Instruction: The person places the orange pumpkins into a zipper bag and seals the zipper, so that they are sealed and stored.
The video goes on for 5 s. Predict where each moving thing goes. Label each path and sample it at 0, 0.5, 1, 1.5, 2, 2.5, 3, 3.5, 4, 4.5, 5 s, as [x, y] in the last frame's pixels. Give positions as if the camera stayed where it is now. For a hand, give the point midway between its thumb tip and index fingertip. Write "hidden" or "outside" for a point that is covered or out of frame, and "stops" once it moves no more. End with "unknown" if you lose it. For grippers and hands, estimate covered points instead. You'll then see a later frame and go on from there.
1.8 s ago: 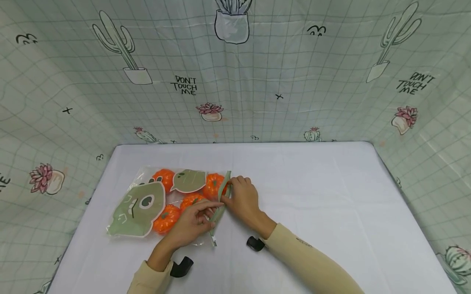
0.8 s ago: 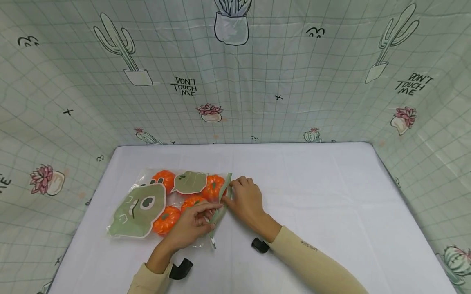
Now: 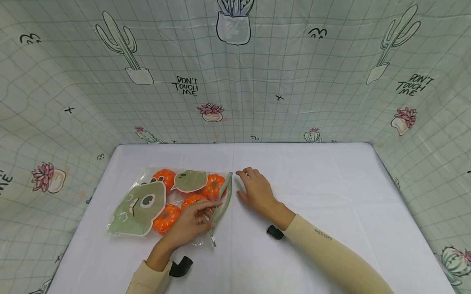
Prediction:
left hand: [220, 213] [220, 213] [220, 214] [220, 215] [219, 220] [218, 240] [217, 236] [216, 225] [214, 224] [217, 227] [217, 230]
right hand: [239, 181] [231, 181] [232, 180] [233, 178] [232, 175] [234, 174] [237, 171] [235, 177] [229, 211] [224, 227] [224, 226]

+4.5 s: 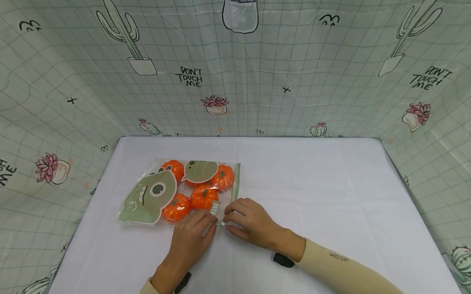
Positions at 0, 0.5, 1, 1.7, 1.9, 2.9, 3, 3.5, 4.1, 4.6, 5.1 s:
right hand: [227, 222] [227, 221] [228, 222] [225, 222] [226, 220] [234, 209] [234, 208] [236, 202] [237, 201] [237, 200] [238, 196]

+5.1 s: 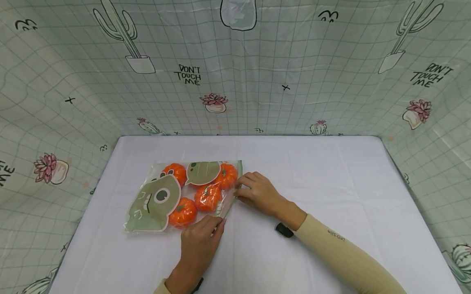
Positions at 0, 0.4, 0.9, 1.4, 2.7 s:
clear zipper bag with green cartoon print: [185, 196] [185, 196] [187, 196] [189, 196] [195, 196]
right hand: [238, 195] [239, 187] [243, 179] [246, 172] [255, 164]

